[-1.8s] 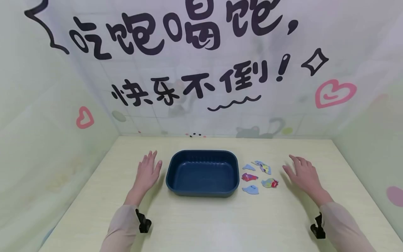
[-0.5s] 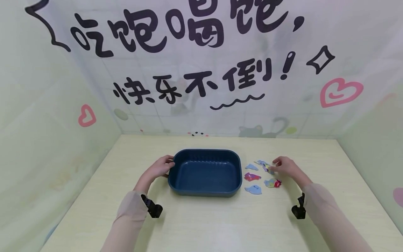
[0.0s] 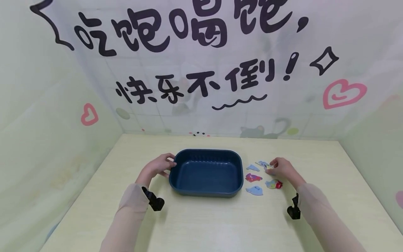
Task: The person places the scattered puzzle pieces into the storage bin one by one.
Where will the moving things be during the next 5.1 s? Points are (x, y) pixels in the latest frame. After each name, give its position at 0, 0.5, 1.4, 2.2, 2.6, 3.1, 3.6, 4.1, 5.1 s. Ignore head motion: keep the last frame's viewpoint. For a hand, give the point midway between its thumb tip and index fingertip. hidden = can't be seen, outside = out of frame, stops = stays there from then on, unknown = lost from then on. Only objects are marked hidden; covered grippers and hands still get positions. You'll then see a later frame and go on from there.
blue, white and yellow puzzle piece: (265, 166) (264, 165) (266, 158) (253, 152) (235, 153) (218, 156) (206, 162) (197, 166) (196, 167)
right hand: (262, 168) (261, 168) (260, 158) (247, 153) (230, 153) (214, 155) (200, 160) (192, 163) (205, 158)

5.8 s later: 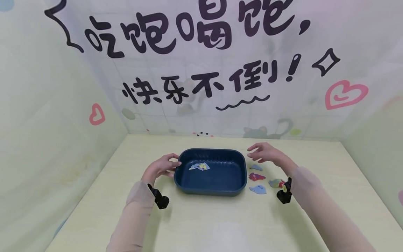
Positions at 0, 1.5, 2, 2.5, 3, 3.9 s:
green and red puzzle piece: (276, 183) (275, 183) (277, 182) (272, 173) (253, 162) (225, 162)
right hand: (242, 153) (269, 184) (271, 180) (266, 172) (246, 161) (218, 161)

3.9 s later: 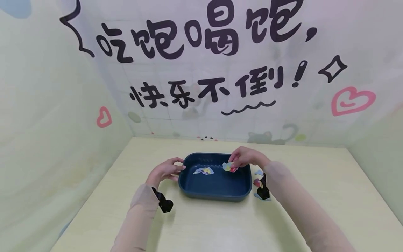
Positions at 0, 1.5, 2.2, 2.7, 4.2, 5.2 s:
small light blue puzzle piece: (259, 173) (259, 173) (259, 173) (259, 173) (259, 166) (242, 160)
right hand: (223, 165) (222, 163) (250, 157) (254, 167) (252, 165) (235, 159)

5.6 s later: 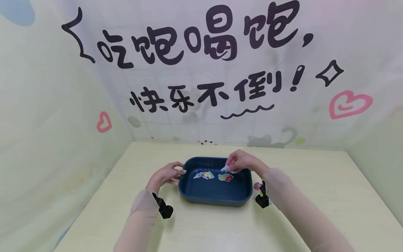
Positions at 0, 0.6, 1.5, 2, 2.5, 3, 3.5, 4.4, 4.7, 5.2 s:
small light blue puzzle piece: (226, 169) (212, 175) (197, 181) stops
right hand: (220, 168) (207, 174) (193, 177) (203, 169) (218, 163) (233, 158) (249, 168) (253, 185) (253, 185) (253, 180)

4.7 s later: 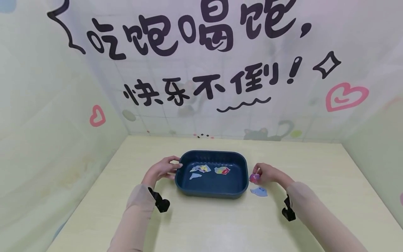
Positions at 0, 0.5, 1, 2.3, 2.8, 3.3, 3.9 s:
magenta puzzle piece: (255, 178) (256, 174) (259, 164) (225, 166) (217, 172) (212, 175) (210, 178)
right hand: (249, 178) (249, 174) (250, 163) (216, 164) (209, 170) (204, 173) (205, 173)

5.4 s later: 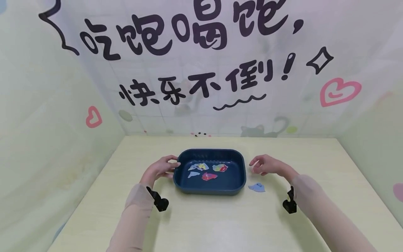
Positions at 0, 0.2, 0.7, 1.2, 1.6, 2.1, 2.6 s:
wide light blue puzzle piece: (257, 188) (257, 188) (256, 187) (256, 188) (258, 184) (257, 170) (239, 167)
right hand: (244, 169) (247, 178) (248, 186) (248, 188) (250, 183) (247, 170) (232, 167)

